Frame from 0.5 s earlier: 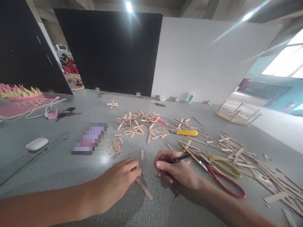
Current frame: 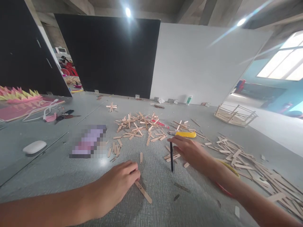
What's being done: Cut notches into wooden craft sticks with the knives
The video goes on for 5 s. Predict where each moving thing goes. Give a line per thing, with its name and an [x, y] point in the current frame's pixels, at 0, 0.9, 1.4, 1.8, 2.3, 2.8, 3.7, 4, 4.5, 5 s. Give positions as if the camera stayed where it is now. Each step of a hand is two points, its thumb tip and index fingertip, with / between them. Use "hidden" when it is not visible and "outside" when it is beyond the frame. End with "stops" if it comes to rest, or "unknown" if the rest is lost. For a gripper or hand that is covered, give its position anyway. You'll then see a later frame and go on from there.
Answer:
marked wooden craft stick: [143, 190] [142, 190] [143, 190] [143, 191] [143, 190] [142, 186] [150, 184] stops
black pen: [171, 156] [168, 141] stops
large yellow and black utility knife: [184, 134] [195, 120] [189, 129] [181, 140] [178, 144] [182, 147] [176, 172] stops
left hand: [131, 186]/[135, 189] [133, 188]/[136, 189] [131, 185]/[136, 187] [127, 191]/[129, 193] [130, 192]/[133, 194] [132, 220]/[146, 194] outside/[156, 191] outside/[156, 193] outside/[157, 193] outside/[156, 193]
right hand: [177, 147]/[167, 141] [198, 123]/[195, 124] unknown

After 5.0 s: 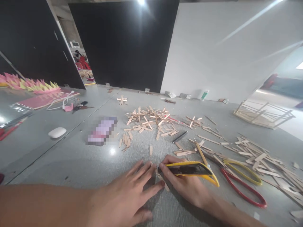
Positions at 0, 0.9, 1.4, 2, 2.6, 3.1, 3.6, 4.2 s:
large yellow and black utility knife: [188, 170] [190, 179] [191, 181] [192, 182] [192, 179] stops
left hand: [152, 215]/[166, 185] [158, 221]/[167, 183] [160, 218]/[166, 181] [160, 218]/[165, 180] [160, 219]/[166, 183] [160, 219]/[165, 183] [159, 217]/[165, 183] [158, 216]/[166, 182]
right hand: [161, 164]/[167, 174] [159, 167]/[168, 180] [160, 168]/[169, 183] [160, 168]/[169, 182] [160, 166]/[167, 178] stops

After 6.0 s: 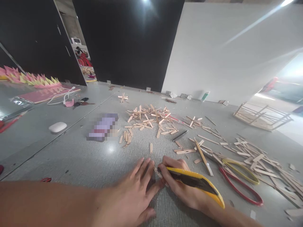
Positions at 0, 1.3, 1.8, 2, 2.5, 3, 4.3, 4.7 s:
large yellow and black utility knife: [192, 180] [195, 177] [198, 176] [204, 178] [196, 176] [194, 176] stops
left hand: [158, 212]/[165, 178] [157, 211]/[162, 178] [153, 199]/[159, 196] [144, 192]/[163, 191] [150, 203]/[169, 177] [150, 204]/[169, 177] [157, 218]/[169, 177] [160, 216]/[173, 181]
right hand: [160, 163]/[168, 179] [162, 161]/[169, 176] [165, 157]/[170, 172] [167, 159]/[173, 175] [163, 163]/[169, 176] [161, 162]/[168, 175] [165, 171]/[168, 177] unknown

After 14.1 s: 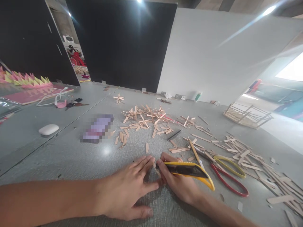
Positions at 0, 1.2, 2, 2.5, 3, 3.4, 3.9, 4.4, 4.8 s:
marked wooden craft stick: [158, 172] [157, 171] [153, 170] [147, 166] [146, 170] [148, 166] [155, 169] [156, 174] [156, 174]
large yellow and black utility knife: [186, 170] [184, 169] [190, 171] [190, 170] [189, 169] [192, 170] stops
left hand: [151, 216]/[168, 180] [154, 217]/[168, 179] [143, 187]/[162, 174] [138, 193]/[153, 170] [123, 185]/[136, 178] [139, 175]/[149, 171] [127, 186]/[156, 173] [144, 183]/[162, 173] [143, 185]/[155, 183]
right hand: [159, 159]/[165, 173] [158, 166]/[164, 177] [160, 158]/[165, 172] [160, 160]/[164, 172] [160, 158]/[165, 171] [162, 156]/[166, 168] stops

